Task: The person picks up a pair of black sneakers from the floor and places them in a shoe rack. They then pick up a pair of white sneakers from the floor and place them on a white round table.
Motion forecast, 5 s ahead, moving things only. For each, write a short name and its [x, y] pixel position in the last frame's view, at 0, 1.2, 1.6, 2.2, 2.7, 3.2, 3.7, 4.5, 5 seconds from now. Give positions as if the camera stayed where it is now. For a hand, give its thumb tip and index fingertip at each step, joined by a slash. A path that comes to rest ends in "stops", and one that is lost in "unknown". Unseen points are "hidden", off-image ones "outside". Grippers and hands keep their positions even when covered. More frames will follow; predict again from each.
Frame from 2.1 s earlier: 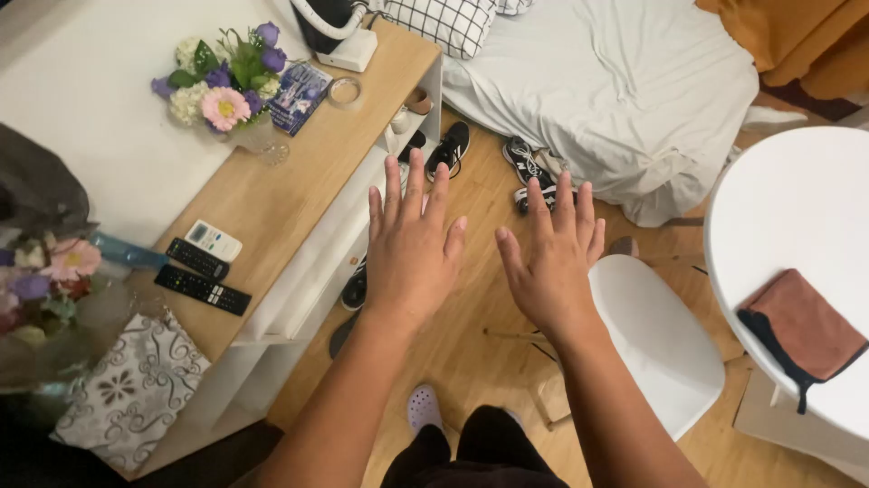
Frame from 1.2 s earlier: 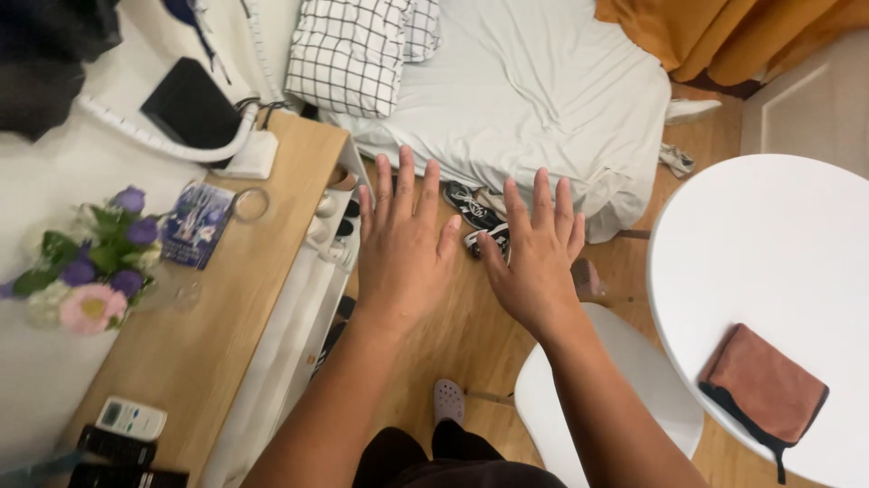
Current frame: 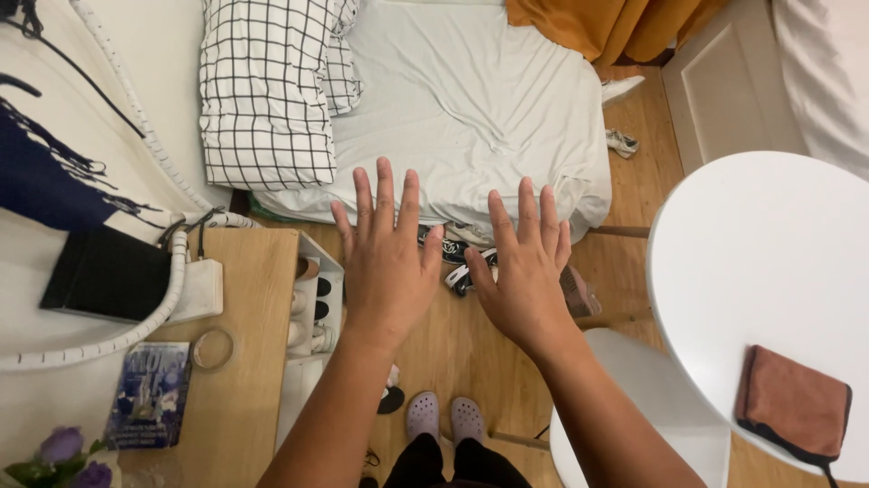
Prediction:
left hand: [441, 230]/[409, 173] [427, 252]/[386, 198] [429, 264]/[389, 208] [418, 267]/[381, 219] [406, 270]/[357, 214] [409, 286]/[367, 234] [413, 274]/[378, 236] [416, 297]/[400, 271] [428, 295]/[424, 269]
right hand: [469, 255]/[494, 196] [480, 251]/[495, 191] [470, 270]/[486, 207] [441, 293]/[453, 230] [417, 295]/[434, 241] [414, 309]/[431, 258] [436, 288]/[456, 249] [467, 296]/[473, 271] [468, 293]/[470, 271]

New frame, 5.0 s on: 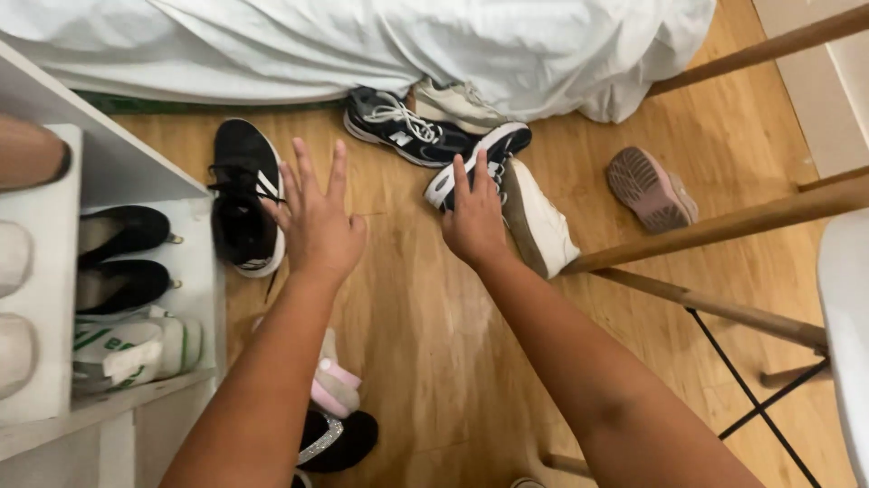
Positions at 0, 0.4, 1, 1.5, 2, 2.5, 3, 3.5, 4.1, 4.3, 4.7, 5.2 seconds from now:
black Adidas sneaker with white stripes: [247, 195] [247, 195] [247, 195] [247, 195] [247, 195] [272, 180] [336, 209] [342, 273] [338, 204] [343, 205] [353, 193] [326, 113]
dark New Balance sneaker with white laces: [482, 163] [482, 163] [482, 163] [482, 163] [482, 163] [485, 151] [432, 174] [273, 152] [250, 211] [251, 213] [253, 230] hidden
left hand: [356, 219]/[339, 143] [336, 236]/[311, 164] [323, 249]/[283, 184] [307, 261]/[272, 206] [303, 257]/[285, 229] [313, 253]/[310, 250] [370, 268]/[380, 242] [279, 208]/[283, 221] [297, 251]/[266, 233] [317, 262]/[296, 243] [316, 282]/[313, 264] [289, 296]/[290, 264]
right hand: [452, 215]/[459, 156] [442, 211]/[454, 157] [441, 206]/[463, 151] [445, 210]/[465, 170] [448, 209]/[463, 175] [458, 188]/[477, 179] [417, 228]/[422, 211] [311, 224]/[308, 211] [327, 265]/[321, 231] [375, 269]/[369, 251] [374, 258]/[368, 249] [359, 249]/[356, 236]

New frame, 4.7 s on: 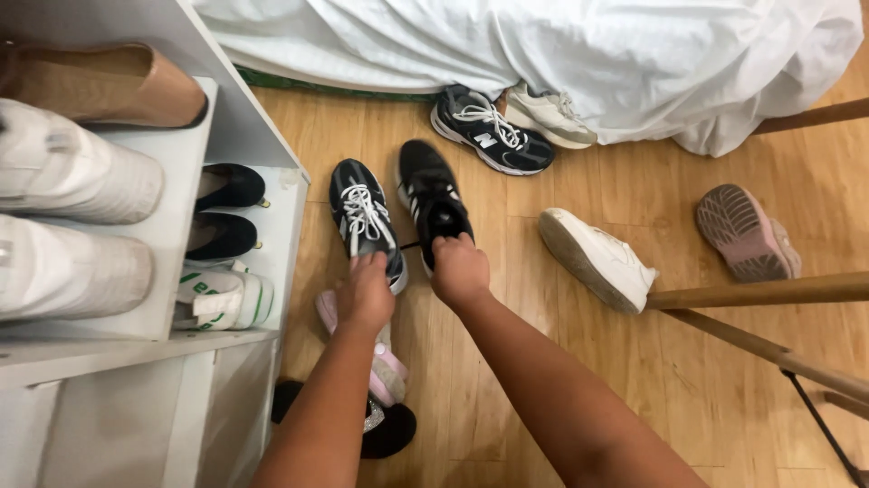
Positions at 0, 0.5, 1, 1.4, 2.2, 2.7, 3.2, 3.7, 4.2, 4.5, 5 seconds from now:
black Adidas sneaker with white stripes: [434, 201] [455, 118] hidden hidden hidden hidden hidden hidden hidden hidden outside
dark New Balance sneaker with white laces: [364, 220] [346, 118] hidden hidden hidden hidden hidden hidden hidden hidden outside
right hand: [444, 266]/[440, 257] [464, 253]/[466, 239] unknown

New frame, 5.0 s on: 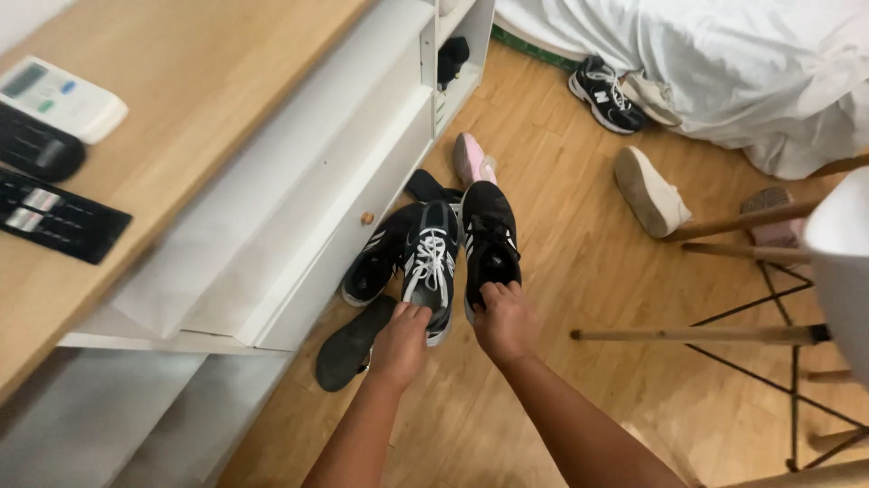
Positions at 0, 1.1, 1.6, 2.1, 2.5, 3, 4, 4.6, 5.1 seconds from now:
black Adidas sneaker with white stripes: [490, 241] [460, 258] [457, 251] [457, 260] [475, 240] [496, 249] [475, 363] outside outside
black Adidas sneaker with white stripes: [379, 255] [379, 255] [379, 255] [382, 270] [416, 252] [432, 241] [401, 393] outside outside
dark New Balance sneaker with white laces: [430, 264] [434, 331] stops
left hand: [419, 329]/[426, 318] [420, 317]/[421, 290] [399, 301]/[393, 271] [370, 315]/[372, 311] [421, 304]/[424, 286] [440, 311]/[445, 294] outside outside outside
right hand: [481, 306]/[484, 298] [437, 301]/[444, 298] [437, 294]/[446, 282] [448, 313]/[455, 295] [466, 303]/[460, 292] [487, 309]/[479, 300] [513, 445]/[508, 448] outside outside

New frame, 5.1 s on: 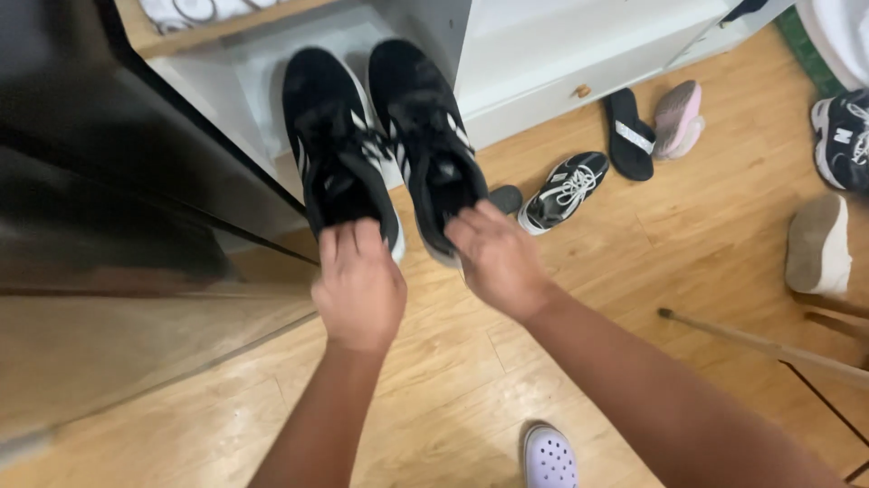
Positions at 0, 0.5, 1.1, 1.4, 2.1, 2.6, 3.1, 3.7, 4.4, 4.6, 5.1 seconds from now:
black Adidas sneaker with white stripes: [426, 142] [427, 102] [432, 88] [434, 87] [450, 76] [440, 75] [213, 76] stops
black Adidas sneaker with white stripes: [338, 149] [350, 113] [355, 101] [352, 103] [373, 94] [368, 91] [153, 98] stops
left hand: [380, 247]/[374, 236] [399, 198]/[394, 183] [388, 181]/[390, 130] [402, 169]/[384, 139] [409, 191]/[413, 126] [400, 193]/[406, 121] [439, 165]/[422, 119] [507, 173]/[464, 93] unknown
right hand: [470, 247]/[452, 233] [466, 183]/[445, 166] [459, 149]/[471, 93] [457, 164]/[457, 130] [457, 183]/[438, 114] [443, 188]/[428, 118] [445, 178]/[447, 117] [518, 240]/[549, 130] unknown

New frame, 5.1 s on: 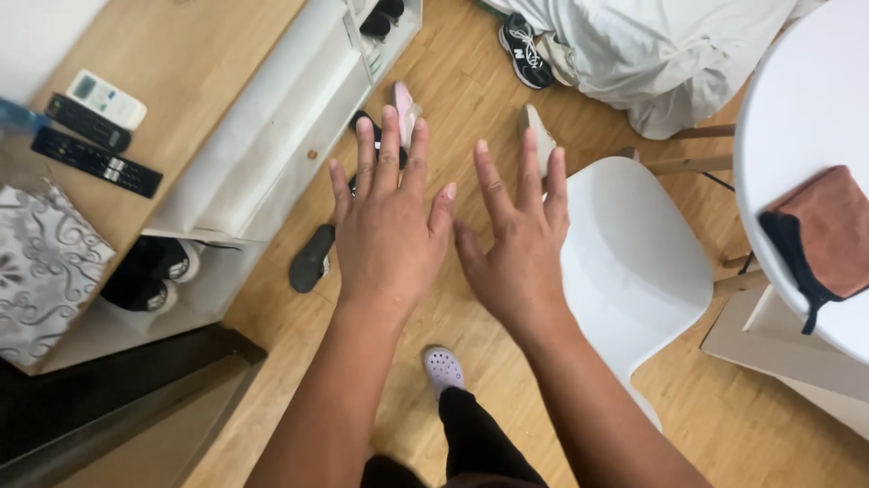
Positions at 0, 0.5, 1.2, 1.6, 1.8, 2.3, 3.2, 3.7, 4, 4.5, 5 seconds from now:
left hand: [449, 190]/[418, 120] [402, 104]/[379, 23] outside outside outside outside outside outside outside outside outside
right hand: [457, 229]/[479, 149] [467, 157]/[500, 60] [468, 60]/outside [515, 1]/outside outside outside outside outside outside outside outside

